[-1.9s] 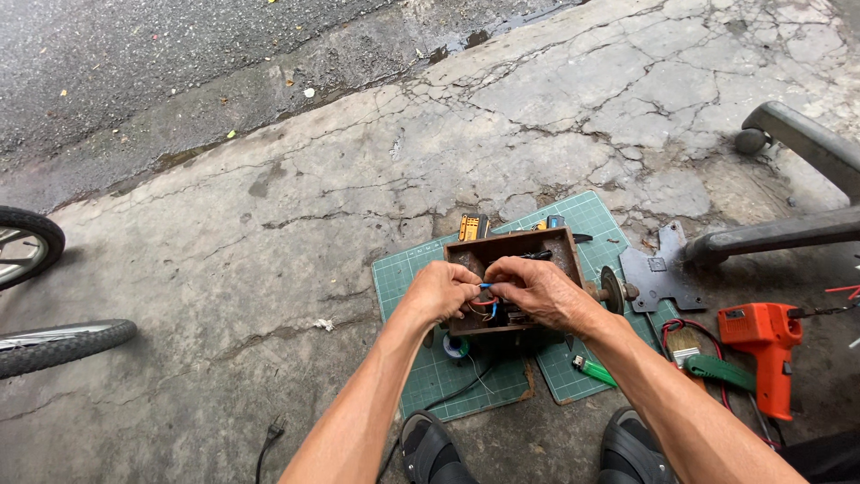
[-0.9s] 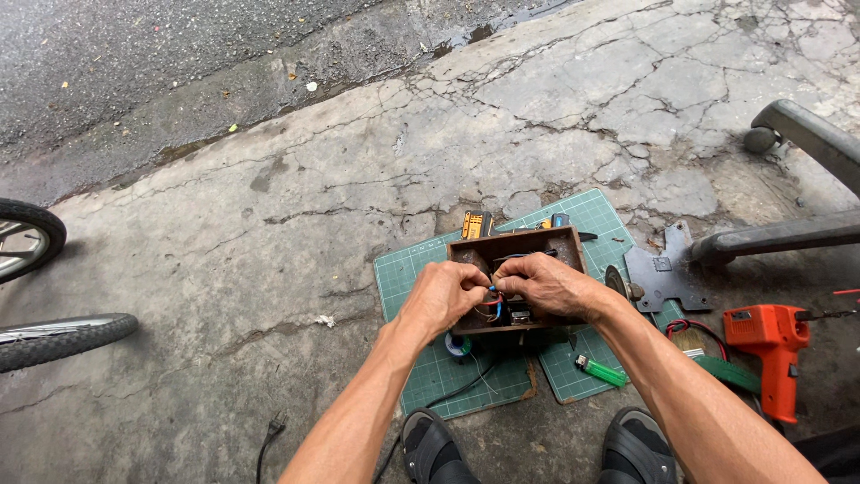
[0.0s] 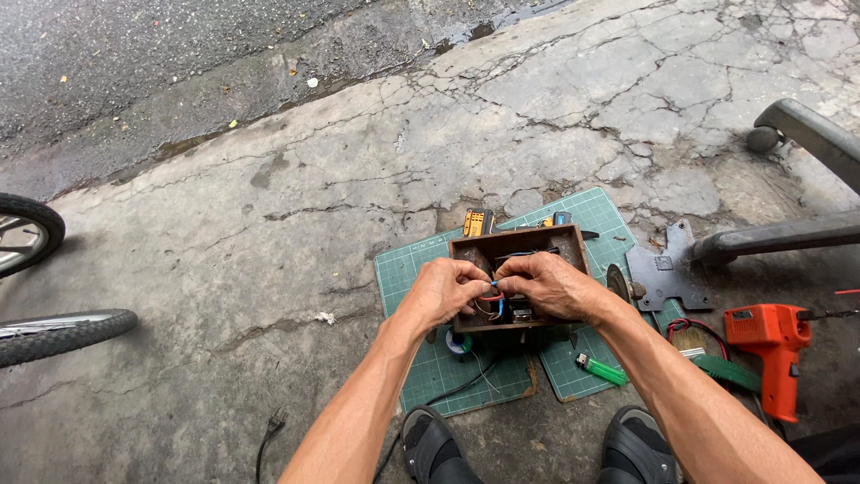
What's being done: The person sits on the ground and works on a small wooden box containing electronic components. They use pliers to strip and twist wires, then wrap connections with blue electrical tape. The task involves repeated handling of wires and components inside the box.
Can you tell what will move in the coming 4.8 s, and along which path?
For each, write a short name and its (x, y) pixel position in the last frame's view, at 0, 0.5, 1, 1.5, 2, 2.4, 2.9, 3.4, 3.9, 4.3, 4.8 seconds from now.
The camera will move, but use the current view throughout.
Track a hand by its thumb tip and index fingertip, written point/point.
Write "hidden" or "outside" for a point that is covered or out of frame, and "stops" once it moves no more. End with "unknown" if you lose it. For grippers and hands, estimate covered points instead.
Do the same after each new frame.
left hand: (484, 291)/(491, 285) (485, 289)/(491, 286) (482, 288)/(487, 285) (482, 284)/(488, 281) (485, 287)/(490, 281) (482, 288)/(487, 281) (483, 286)/(488, 280) (477, 289)/(484, 283) (498, 277)/(496, 277) (498, 268)/(496, 274) (504, 275)/(496, 284)
right hand: (496, 286)/(494, 290) (496, 284)/(494, 291) (494, 283)/(494, 290) (494, 282)/(497, 290) (495, 284)/(496, 292) (496, 284)/(495, 291) (497, 283)/(493, 286) (514, 283)/(506, 285) (512, 276)/(500, 270) (504, 256)/(502, 284) (500, 269)/(496, 276)

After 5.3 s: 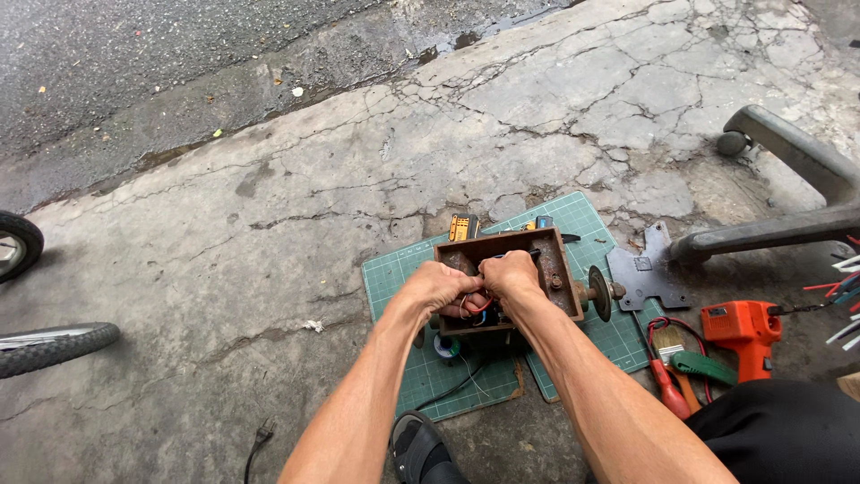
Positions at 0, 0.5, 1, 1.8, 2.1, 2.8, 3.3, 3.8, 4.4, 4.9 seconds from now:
right hand: (486, 271)/(489, 275) (483, 268)/(486, 278) (479, 267)/(482, 278) (487, 263)/(492, 276) (487, 265)/(490, 278) (487, 264)/(490, 279) (482, 270)/(485, 281) (482, 269)/(484, 280) (483, 270)/(483, 280) (490, 267)/(498, 296)

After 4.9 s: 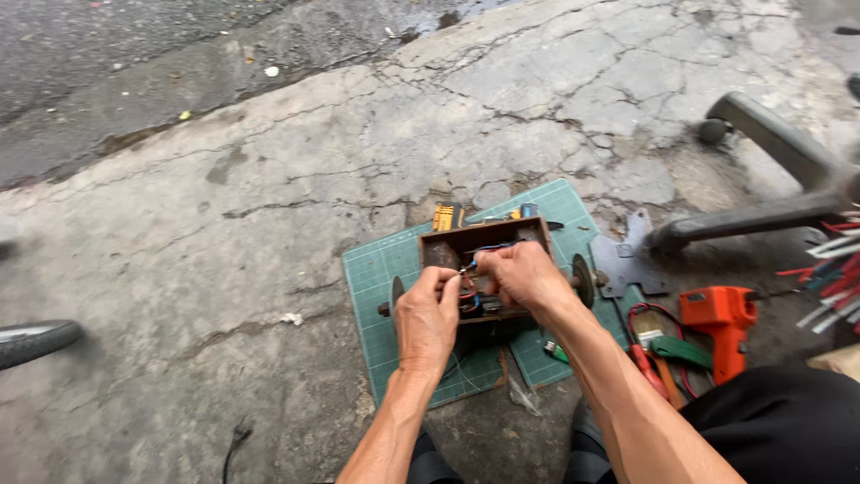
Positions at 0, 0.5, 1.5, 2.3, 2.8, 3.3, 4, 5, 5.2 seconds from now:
blue-handled pliers: hidden outside (655, 423) (524, 330) (491, 318) (492, 313) (488, 314) stops
left hand: (455, 280)/(457, 276) (462, 279)/(466, 281) (454, 288)/(463, 290) (455, 295)/(463, 295) stops
right hand: (472, 257)/(481, 287) outside (684, 439)/(678, 426) (536, 346)/(557, 370) (512, 331)/(527, 348) (517, 326)/(526, 337) (507, 321)/(523, 337) (509, 328)/(515, 336) (510, 329)/(515, 337)

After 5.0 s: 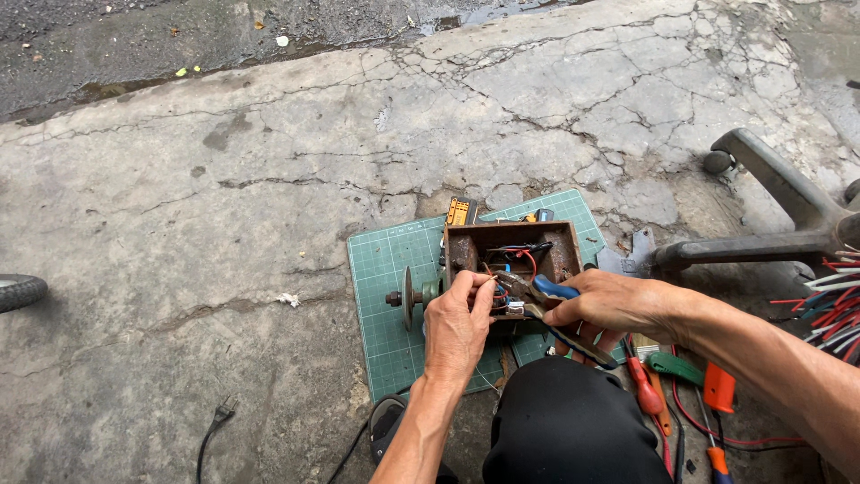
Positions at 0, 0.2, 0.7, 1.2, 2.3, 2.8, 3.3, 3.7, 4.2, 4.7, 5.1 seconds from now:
blue-handled pliers: (546, 300) (545, 300) (546, 301) (544, 299) (542, 299) (537, 305) (602, 343) hidden hidden hidden hidden
left hand: (490, 285)/(493, 285) (490, 286)/(492, 287) (491, 286)/(493, 287) (489, 283)/(493, 284) (486, 281)/(488, 286) (487, 282)/(490, 285) (477, 279)/(482, 285) (492, 271)/(494, 267) (485, 267)/(483, 266) (481, 269)/(479, 267) (479, 279)/(480, 281)
right hand: (545, 321)/(545, 330) (547, 322)/(548, 331) (542, 315)/(549, 328) (536, 309)/(546, 327) (541, 314)/(551, 325) (534, 316)/(549, 330) (612, 373)/(610, 377) (639, 422)/(630, 408) (508, 261)/(510, 264) (499, 264)/(506, 270) (500, 269)/(501, 275)

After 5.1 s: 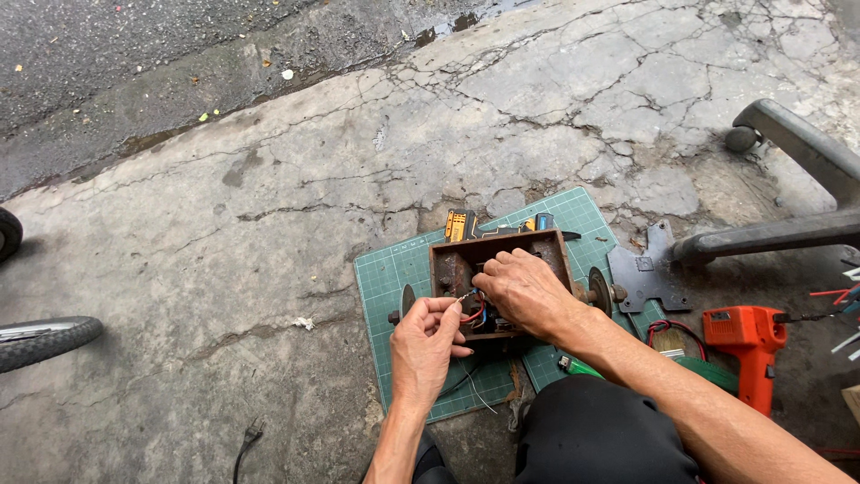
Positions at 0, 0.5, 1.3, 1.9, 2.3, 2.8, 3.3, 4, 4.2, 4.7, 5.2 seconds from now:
thin wire with blue sleeve: (469, 294) (469, 295) (471, 294) (480, 276) stops
left hand: (457, 307)/(461, 308) (456, 315)/(459, 316) (467, 309)/(461, 305) (468, 271)/(469, 283) (478, 280)/(476, 289) (475, 284)/(472, 290) (476, 287)/(470, 293) (482, 288)/(472, 285) (478, 289)/(469, 291) (469, 287)/(467, 295) (481, 278)/(475, 286)
right hand: (489, 290)/(491, 295) (481, 292)/(472, 288) (482, 285)/(477, 284) (487, 277)/(475, 269) (484, 274)/(470, 270) stops

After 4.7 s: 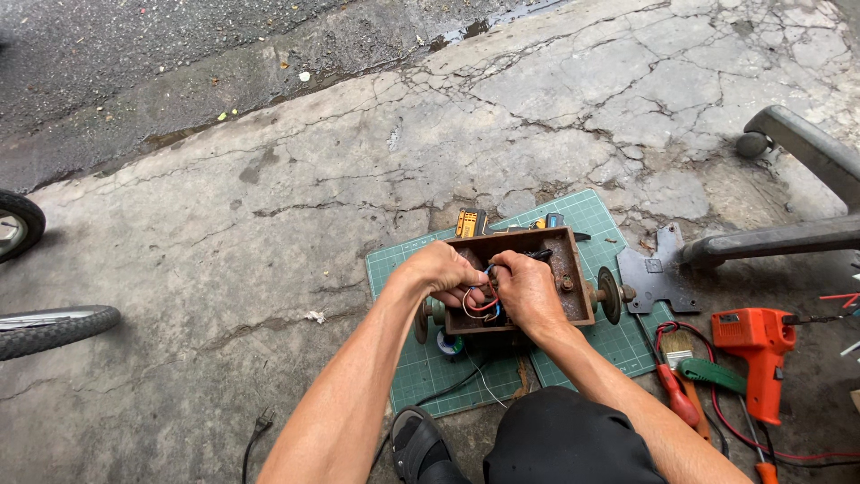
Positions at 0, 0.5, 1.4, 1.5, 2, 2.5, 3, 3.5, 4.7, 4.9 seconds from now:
left hand: (484, 282)/(482, 291) (496, 274)/(490, 282) (483, 291)/(481, 287) (480, 300)/(477, 284) (477, 294)/(483, 283) (485, 288)/(481, 285) (473, 283)/(476, 282) (473, 290)/(476, 295) (482, 269)/(477, 271) (491, 277)/(488, 285)
right hand: (496, 270)/(489, 262) (494, 270)/(488, 263) (495, 271)/(488, 262) (498, 270)/(491, 262) (497, 289)/(488, 276) (496, 281)/(491, 274) (501, 279)/(497, 283) (504, 285)/(493, 280) (500, 275)/(504, 283) (500, 273)/(506, 280)

